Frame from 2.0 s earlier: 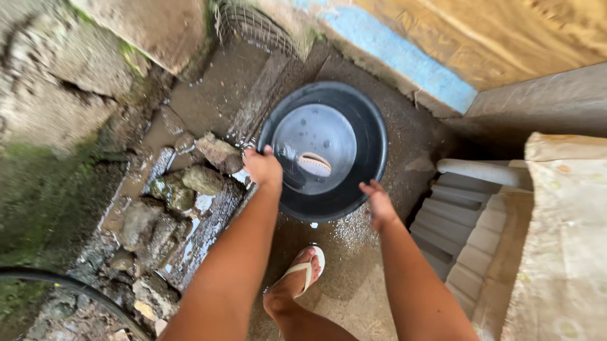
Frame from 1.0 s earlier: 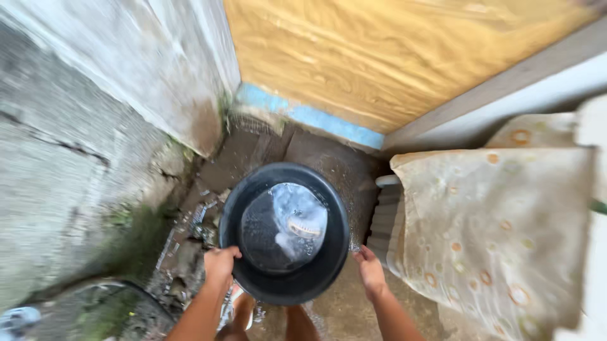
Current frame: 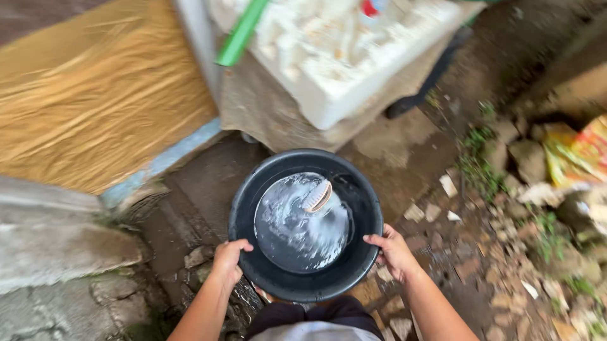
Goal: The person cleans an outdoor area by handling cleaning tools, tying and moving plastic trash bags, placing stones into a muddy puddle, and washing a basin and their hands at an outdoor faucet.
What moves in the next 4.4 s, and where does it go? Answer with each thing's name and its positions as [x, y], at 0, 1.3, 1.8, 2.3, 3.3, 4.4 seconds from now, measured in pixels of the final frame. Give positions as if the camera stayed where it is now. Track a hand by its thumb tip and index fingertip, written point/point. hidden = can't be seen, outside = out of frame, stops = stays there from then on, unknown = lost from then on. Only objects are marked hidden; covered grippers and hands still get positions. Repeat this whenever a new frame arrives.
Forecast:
black plastic basin: [305, 225] [383, 195] [330, 218] [270, 233] [238, 184] [206, 283]
cream scrub brush: [318, 196] [346, 200] [300, 231] [239, 283] [240, 281] outside
left hand: [250, 246]/[250, 236] [350, 219]/[344, 210] [307, 241]/[300, 237] [249, 288]/[245, 285] [252, 278]/[251, 282] outside
right hand: [365, 236]/[370, 232] [437, 221]/[440, 218] [375, 223]/[378, 219] [296, 225]/[300, 225] [263, 169]/[263, 169] [236, 263]/[228, 266]

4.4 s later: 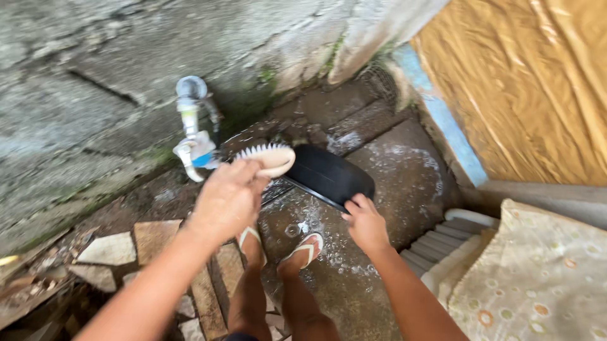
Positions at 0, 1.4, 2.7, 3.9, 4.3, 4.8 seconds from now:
black plastic basin: [327, 177] [216, 174] [268, 172] [247, 205] [227, 204] [227, 178]
cream scrub brush: [266, 160] [161, 172] [235, 153] [243, 154] [254, 172] [242, 171]
left hand: [253, 193]/[263, 182] [175, 180]/[171, 173] [228, 150]/[234, 150] [229, 148]/[235, 145] [236, 147]/[239, 148] [234, 162]/[237, 162]
right hand: [347, 217]/[346, 208] [247, 205]/[240, 201] [262, 197]/[261, 188] [294, 218]/[295, 210] [285, 210]/[285, 202] [281, 186]/[282, 185]

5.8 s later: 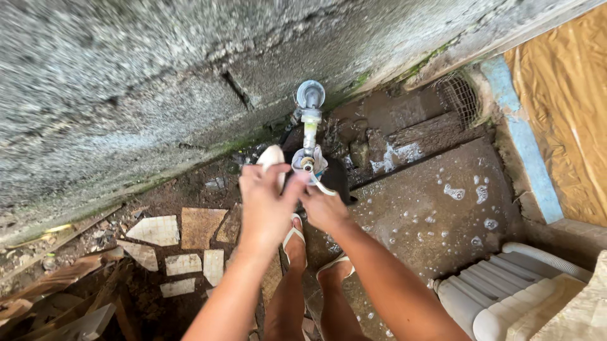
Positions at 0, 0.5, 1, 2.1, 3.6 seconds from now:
black plastic basin: [318, 178] [350, 193] [426, 221] outside outside
cream scrub brush: [270, 162] [266, 164] [259, 162] outside outside
white faucet lever handle: [321, 185] [303, 170] [306, 172] hidden hidden
left hand: [306, 178]/[287, 170] [306, 185]/[293, 160] [313, 184]/[292, 174] outside outside
right hand: [309, 205]/[301, 194] [345, 228]/[342, 221] [425, 277]/[425, 267] outside outside

